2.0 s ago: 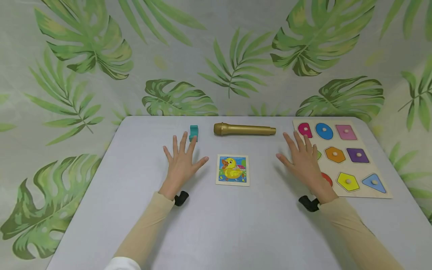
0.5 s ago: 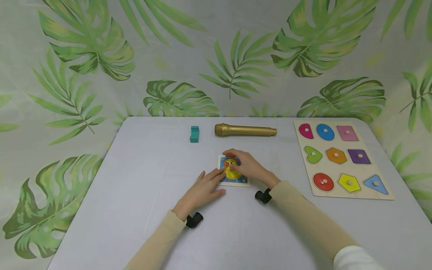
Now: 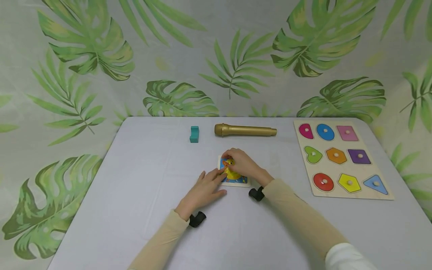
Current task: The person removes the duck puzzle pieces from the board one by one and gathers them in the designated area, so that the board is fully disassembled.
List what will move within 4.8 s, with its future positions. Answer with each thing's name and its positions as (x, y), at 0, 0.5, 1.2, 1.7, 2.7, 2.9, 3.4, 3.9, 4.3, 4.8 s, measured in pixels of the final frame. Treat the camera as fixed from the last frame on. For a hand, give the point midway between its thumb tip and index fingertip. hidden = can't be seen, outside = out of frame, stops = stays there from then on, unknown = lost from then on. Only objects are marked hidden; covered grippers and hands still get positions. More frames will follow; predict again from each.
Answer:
blue puzzle corner piece with duck beak: (225, 162) (225, 162) (225, 161) (233, 157) (259, 160) stops
right hand: (228, 162) (229, 161) (225, 159) (236, 153) (261, 157) (261, 156) (256, 153) (237, 159) stops

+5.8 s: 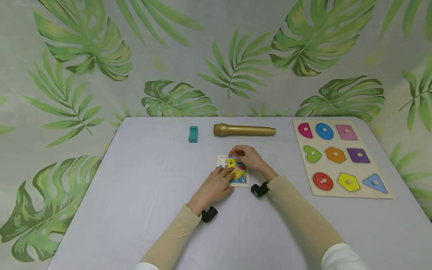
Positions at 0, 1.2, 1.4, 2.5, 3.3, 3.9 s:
puzzle piece with duck head: (232, 163) (242, 153) (261, 155) (265, 160) (269, 160) (269, 160)
right hand: (236, 157) (247, 149) (264, 149) (266, 155) (244, 165) (243, 159)

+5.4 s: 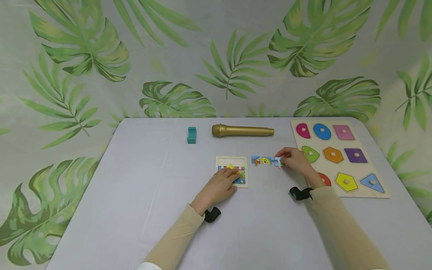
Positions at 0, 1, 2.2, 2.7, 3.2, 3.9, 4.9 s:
puzzle piece with pink patch and duck tail: (241, 170) (241, 170) (242, 170) (247, 168) (273, 168) (278, 172) (279, 172)
right hand: (280, 158) (262, 159) (244, 167) (252, 163) (276, 163) (281, 168) (246, 167)

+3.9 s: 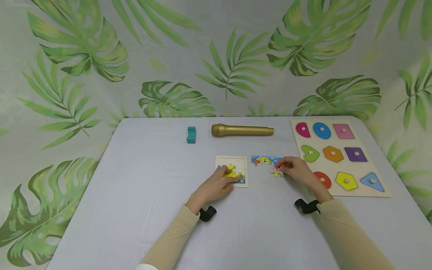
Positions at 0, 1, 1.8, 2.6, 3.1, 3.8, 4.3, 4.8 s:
yellow duck body puzzle piece: (232, 170) (232, 170) (231, 169) (235, 167) (264, 169) (267, 171) stops
right hand: (280, 167) (245, 166) (236, 166) (240, 163) (268, 163) (272, 166) stops

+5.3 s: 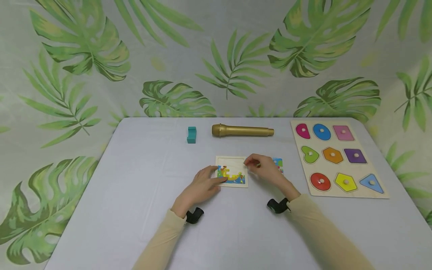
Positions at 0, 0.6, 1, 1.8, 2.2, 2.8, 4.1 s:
blue puzzle edge piece with duck chest: (223, 170) (223, 170) (223, 169) (250, 166) (255, 170) (254, 170) hidden
right hand: (250, 166) (230, 168) (228, 167) (254, 162) (260, 166) (259, 166) (244, 174)

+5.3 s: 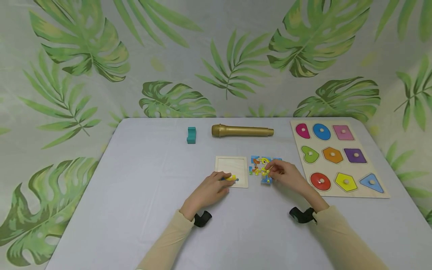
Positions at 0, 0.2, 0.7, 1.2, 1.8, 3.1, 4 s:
blue puzzle corner piece with flower: (267, 179) (275, 181) (280, 186) stops
puzzle edge piece with duck belly and water: (233, 178) (233, 178) (233, 178) (233, 178) (233, 178) (234, 177) (267, 182)
left hand: (234, 185) (234, 185) (234, 185) (233, 185) (224, 184) stops
right hand: (270, 171) (279, 173) (283, 179) (281, 178) (246, 176) (239, 172) (270, 177)

